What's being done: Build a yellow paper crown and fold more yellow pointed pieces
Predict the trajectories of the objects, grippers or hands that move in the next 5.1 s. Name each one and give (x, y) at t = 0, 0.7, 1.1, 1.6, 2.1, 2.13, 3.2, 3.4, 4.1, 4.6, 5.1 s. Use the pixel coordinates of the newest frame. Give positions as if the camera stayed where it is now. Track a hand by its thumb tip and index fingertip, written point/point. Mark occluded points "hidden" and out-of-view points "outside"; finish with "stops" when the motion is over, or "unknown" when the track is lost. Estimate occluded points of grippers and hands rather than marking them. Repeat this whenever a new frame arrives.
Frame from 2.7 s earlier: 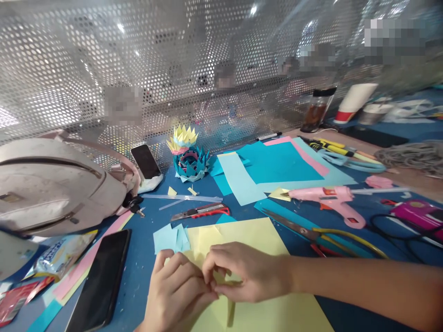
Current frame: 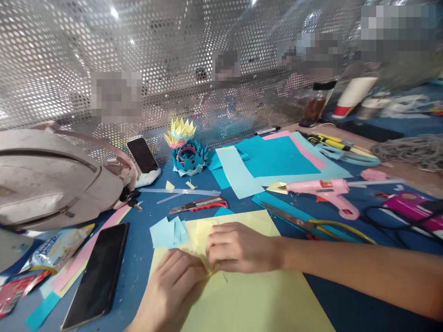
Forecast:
small yellow paper square: (215, 276) (211, 282) (211, 282) (201, 287) (210, 278) (210, 278) (214, 277) (214, 276) (211, 277) (221, 287) (218, 282)
left hand: (200, 275)/(207, 275) (196, 301)/(208, 294) (199, 300)/(208, 295) (200, 287)/(200, 286) (199, 295)/(205, 293) (199, 296)/(204, 294) (195, 296)/(211, 284) (207, 288)/(207, 279) (204, 266)/(204, 269) (212, 268)/(213, 277) (210, 273)/(214, 255)
right hand: (212, 269)/(213, 270) (217, 296)/(217, 283) (216, 294)/(213, 280) (213, 313)/(204, 280) (228, 277)/(242, 279) (226, 278)/(241, 278) (220, 293)/(218, 267) (216, 298)/(213, 265) (220, 272)/(209, 260) (227, 237)/(222, 235) (223, 281)/(235, 279)

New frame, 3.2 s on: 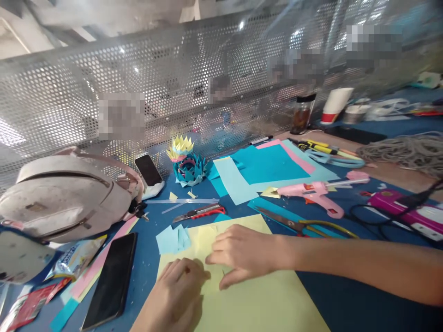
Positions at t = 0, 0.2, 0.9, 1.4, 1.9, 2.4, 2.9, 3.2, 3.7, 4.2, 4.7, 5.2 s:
small yellow paper square: (214, 276) (215, 276) (210, 274) (219, 283) (218, 280) (218, 272) (218, 273) (218, 277) (217, 280) (217, 282) stops
left hand: (197, 293)/(211, 282) (208, 287)/(208, 278) (204, 266)/(205, 270) (211, 266)/(213, 275) (210, 272)/(213, 255) (209, 278)/(215, 257) (206, 276)/(213, 282) (209, 287)/(216, 289) (211, 287)/(217, 290) (209, 291)/(214, 296) (208, 294)/(212, 302) (208, 294)/(212, 304)
right hand: (220, 291)/(218, 268) (217, 295)/(213, 267) (216, 267)/(207, 257) (220, 236)/(218, 235) (222, 279)/(232, 277) (224, 275)/(217, 267) (222, 260)/(220, 270) (222, 270)/(219, 274) (221, 279)/(216, 277) (221, 282)/(220, 280) (223, 282)/(211, 278) (223, 280)/(211, 279)

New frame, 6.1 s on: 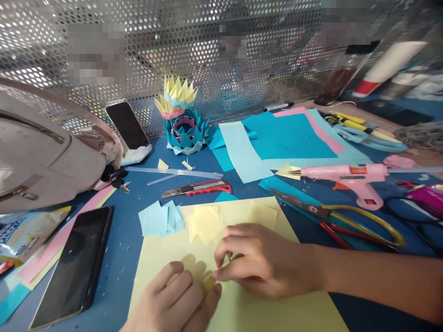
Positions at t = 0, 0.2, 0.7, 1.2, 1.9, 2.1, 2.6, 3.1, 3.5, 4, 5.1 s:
small yellow paper square: (215, 279) (215, 279) (217, 278) (223, 276) (221, 278) (216, 269) (216, 276) (216, 281) (212, 279) (212, 279) (210, 284)
left hand: (204, 290)/(215, 287) (205, 289)/(215, 288) (211, 284)/(207, 302) (214, 299)/(222, 281) (198, 287)/(212, 297) (215, 305)/(222, 312) (203, 260)/(206, 255) (195, 265)/(211, 277) (204, 283)/(214, 283) (210, 288)/(215, 286) (193, 294)/(219, 295)
right hand: (229, 272)/(217, 281) (231, 274)/(216, 279) (224, 298)/(213, 279) (227, 282)/(236, 264) (234, 258)/(223, 270) (227, 270)/(227, 271) (224, 275)/(208, 251) (230, 275)/(218, 281) (233, 281)/(222, 284) (234, 285)/(223, 286) (217, 317)/(192, 278)

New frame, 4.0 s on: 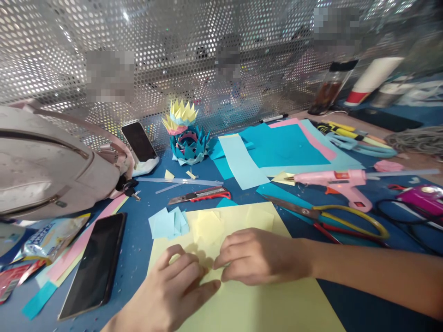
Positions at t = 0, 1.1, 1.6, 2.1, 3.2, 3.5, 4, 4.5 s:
small yellow paper square: (214, 275) (212, 280) (217, 274) (219, 284) (219, 276) (215, 272) stops
left hand: (212, 282)/(216, 281) (198, 288)/(220, 289) (197, 290)/(225, 290) (201, 273)/(199, 269) (200, 267)/(214, 273) (201, 269)/(221, 280) (212, 280)/(223, 283) (217, 283)/(215, 285)
right hand: (233, 280)/(224, 281) (219, 310)/(196, 275) (241, 301)/(237, 273) (217, 279)/(222, 268) (225, 260)/(217, 267) (228, 262)/(223, 272) (229, 265)/(224, 274) (230, 279)/(222, 276)

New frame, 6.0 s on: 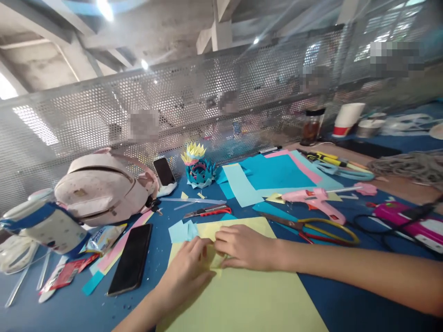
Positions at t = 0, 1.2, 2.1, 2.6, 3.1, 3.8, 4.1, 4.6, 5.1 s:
small yellow paper square: (215, 261) (230, 260) (230, 264) (231, 262) (237, 267) (237, 265) (235, 266) stops
left hand: (205, 270)/(213, 248) (229, 273)/(232, 275) (222, 270)/(233, 259) (221, 273)/(231, 269) (223, 278)/(235, 276) (220, 278)/(234, 271) (222, 277)/(231, 269) (222, 274)/(231, 270) (220, 274)/(230, 269)
right hand: (220, 267)/(223, 254) (230, 264)/(237, 259) (231, 259)/(231, 256) (232, 247)/(235, 250) (229, 254)/(236, 259) (234, 255)/(229, 250) (232, 258)/(224, 244) (231, 254)/(231, 256) (233, 259)/(233, 266)

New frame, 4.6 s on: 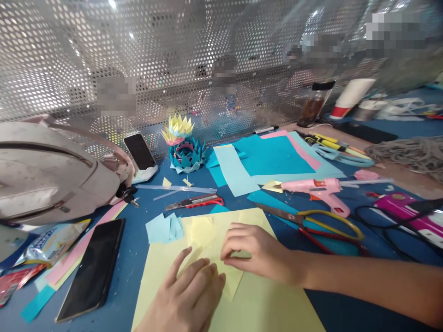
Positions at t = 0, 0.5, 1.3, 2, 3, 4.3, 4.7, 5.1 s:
left hand: (211, 287)/(223, 279) (209, 289)/(222, 279) (212, 294)/(224, 276) (211, 290)/(224, 273) (209, 290)/(220, 278) (213, 292)/(224, 277) (219, 296)/(229, 285) (226, 324)/(232, 287)
right hand: (223, 258)/(223, 261) (226, 268)/(225, 273) (231, 270)/(217, 275) (229, 273)/(223, 270) (226, 262)/(232, 265) (236, 264)/(244, 270) (231, 267)/(227, 257) (230, 264)/(229, 260)

